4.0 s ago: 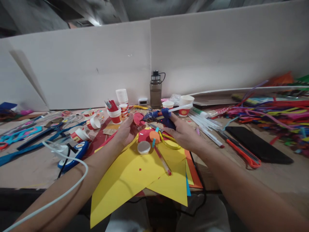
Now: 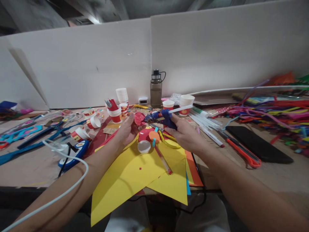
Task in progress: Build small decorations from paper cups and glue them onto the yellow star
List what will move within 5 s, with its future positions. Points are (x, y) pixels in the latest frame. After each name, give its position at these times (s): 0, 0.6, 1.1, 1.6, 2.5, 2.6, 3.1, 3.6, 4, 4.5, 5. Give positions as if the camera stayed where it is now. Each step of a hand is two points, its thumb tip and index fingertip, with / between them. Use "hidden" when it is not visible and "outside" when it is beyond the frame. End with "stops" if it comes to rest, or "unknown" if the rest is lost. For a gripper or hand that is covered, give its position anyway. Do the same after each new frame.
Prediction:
blue hot glue gun: (163, 115) (164, 116) (188, 112) (184, 118) (191, 121) stops
red paper cup bottom: (139, 119) (140, 119) (142, 121) (139, 119) (140, 120) (141, 121) (145, 126) (146, 127) hidden hidden hidden
orange paper circle with blue strip: (154, 137) (154, 137) (154, 137) (154, 137) (157, 124) (157, 123) (151, 128) stops
left hand: (133, 111)/(137, 117) (133, 110)/(138, 115) (134, 112)/(140, 116) (132, 111)/(139, 114) (133, 111)/(139, 115) (135, 113)/(140, 117) (144, 120)/(150, 122) (146, 122)/(150, 121) (148, 124)/(151, 121) (148, 123)/(150, 122) (152, 128)/(154, 124)
right hand: (164, 127)/(160, 115) (165, 127)/(161, 116) (187, 120)/(187, 120) (185, 120)/(189, 120) (161, 124)/(157, 120) (161, 125)/(157, 115) (155, 125)/(157, 126) (158, 125)/(156, 125) (160, 124)/(157, 125) (160, 124)/(159, 125) (159, 125)/(158, 120)

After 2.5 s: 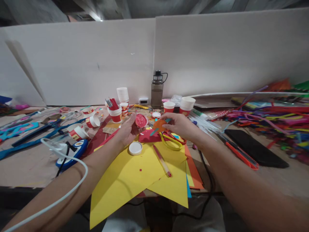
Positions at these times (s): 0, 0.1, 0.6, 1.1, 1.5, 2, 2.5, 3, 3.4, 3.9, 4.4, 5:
red paper cup bottom: (141, 121) (143, 122) (146, 127) (147, 128) hidden hidden hidden hidden hidden hidden hidden hidden
orange paper circle with blue strip: (158, 126) (159, 124) (153, 129) (153, 128) (153, 129) (154, 128) (154, 129) (154, 129) (156, 131) (156, 132) (154, 131) (151, 127)
left hand: (135, 112)/(140, 116) (136, 113)/(142, 118) (146, 121)/(151, 123) (148, 123)/(152, 122) (150, 125)/(152, 122) (150, 124)/(152, 124) (154, 130)/(155, 125) (156, 131)/(155, 128) (157, 130)/(157, 130) (156, 129)/(157, 129) (157, 134)/(155, 130) (151, 132)/(154, 125)
right hand: (162, 126)/(159, 122) (162, 127)/(159, 116) (157, 127)/(158, 128) (160, 126)/(158, 126) (161, 126)/(158, 126) (162, 126)/(161, 126) (160, 126)/(160, 121) (156, 128)/(157, 125) (157, 128)/(157, 128) (157, 129)/(158, 130) (156, 130)/(158, 129) (157, 127)/(156, 121)

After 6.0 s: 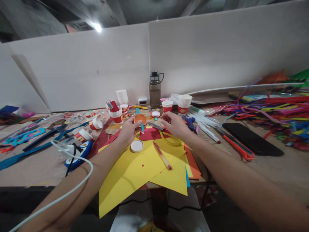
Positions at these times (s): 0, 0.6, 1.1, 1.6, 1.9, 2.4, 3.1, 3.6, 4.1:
blue hot glue gun: (189, 121) (189, 121) (189, 121) (182, 117) (185, 119) (186, 117) (185, 104) (179, 103) (173, 106)
right hand: (161, 120)/(161, 120) (160, 123)/(159, 124) (158, 128)/(156, 129) (179, 116)/(182, 115) (183, 124)/(188, 124) (184, 121)/(187, 120) (185, 113)/(184, 106) (173, 115)/(173, 108) (168, 119)/(169, 110)

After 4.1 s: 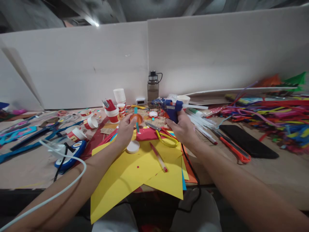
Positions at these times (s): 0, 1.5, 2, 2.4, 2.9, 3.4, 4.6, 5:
blue hot glue gun: (171, 106) (163, 114) (163, 113) stops
right hand: (165, 119)/(166, 110) (161, 124)/(160, 115) (162, 123)/(160, 115) (161, 123)/(160, 115) (161, 124)/(160, 115) (161, 124)/(159, 117) (163, 122)/(163, 114) (162, 123)/(161, 114)

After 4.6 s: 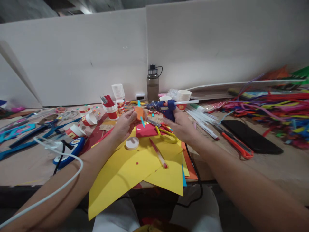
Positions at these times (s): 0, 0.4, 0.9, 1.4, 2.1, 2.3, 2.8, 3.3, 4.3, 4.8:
blue hot glue gun: (166, 108) (165, 108) (166, 107) (164, 109) (161, 112) (161, 112) (162, 114) (163, 114) (192, 100) hidden
orange paper circle with blue strip: (140, 113) (138, 113) (139, 115) (143, 117) (138, 120) (137, 117) (136, 117) (137, 119) (139, 113) (135, 110)
left hand: (136, 112)/(145, 112) (133, 109)/(142, 110) (132, 107)/(143, 111) (139, 116)/(144, 113) (136, 115)/(144, 112) (140, 114)/(145, 112) (140, 113)/(144, 113) (136, 111)/(146, 115) (138, 116)/(139, 109) (128, 108)/(136, 110)
right hand: (162, 118)/(163, 109) (162, 118)/(161, 109) (162, 118)/(161, 108) (159, 119)/(157, 112) (159, 122)/(155, 115) (159, 123)/(156, 119) (161, 124)/(157, 121) (161, 125)/(163, 125) (185, 106)/(186, 108) unknown

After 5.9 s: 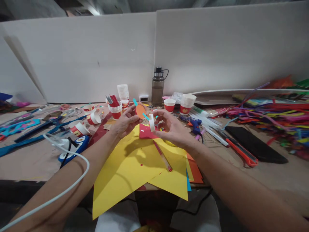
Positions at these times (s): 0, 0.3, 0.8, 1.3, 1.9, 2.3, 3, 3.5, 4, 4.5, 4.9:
orange paper circle with blue strip: (141, 111) (146, 116) (148, 118) (147, 118) (147, 117) (147, 117) (148, 119) (148, 120) (148, 124) stops
white paper cup bottom: (152, 123) (156, 118) (153, 121) (153, 120) (152, 121) (152, 121) (147, 113) (147, 114) (147, 117) (147, 118) (148, 119)
left hand: (141, 116)/(140, 104) (147, 124)/(148, 109) (151, 128)/(153, 110) (150, 129)/(153, 110) (151, 129)/(153, 112) (151, 129)/(153, 113) (142, 114)/(148, 113) (142, 115)/(148, 112) (141, 114)/(150, 116) (140, 113)/(150, 117) (142, 115)/(151, 117)
right hand: (154, 132)/(151, 116) (156, 126)/(156, 112) (155, 127)/(153, 114) (155, 128)/(153, 114) (154, 128)/(152, 114) (154, 128)/(152, 113) (160, 117)/(158, 112) (160, 117)/(156, 113) (157, 121)/(156, 113) (157, 123)/(154, 122) (157, 125)/(153, 125)

